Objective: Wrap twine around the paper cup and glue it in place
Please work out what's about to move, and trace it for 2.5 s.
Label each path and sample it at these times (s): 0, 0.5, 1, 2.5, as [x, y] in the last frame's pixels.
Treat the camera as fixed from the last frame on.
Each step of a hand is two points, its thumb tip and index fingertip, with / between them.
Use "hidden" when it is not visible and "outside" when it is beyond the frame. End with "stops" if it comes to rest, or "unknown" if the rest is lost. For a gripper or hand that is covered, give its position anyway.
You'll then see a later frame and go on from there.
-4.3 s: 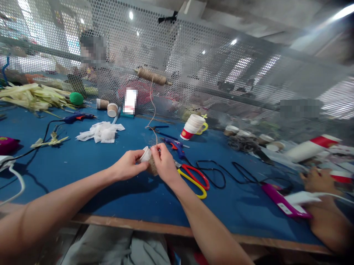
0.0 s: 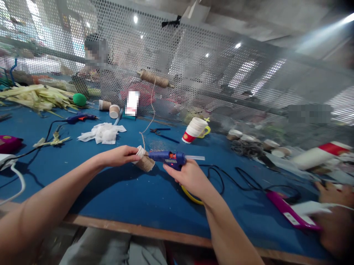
left hand: [142, 158]/[144, 162] [142, 158]/[144, 160] [141, 159]/[138, 164] [141, 159]/[135, 164]

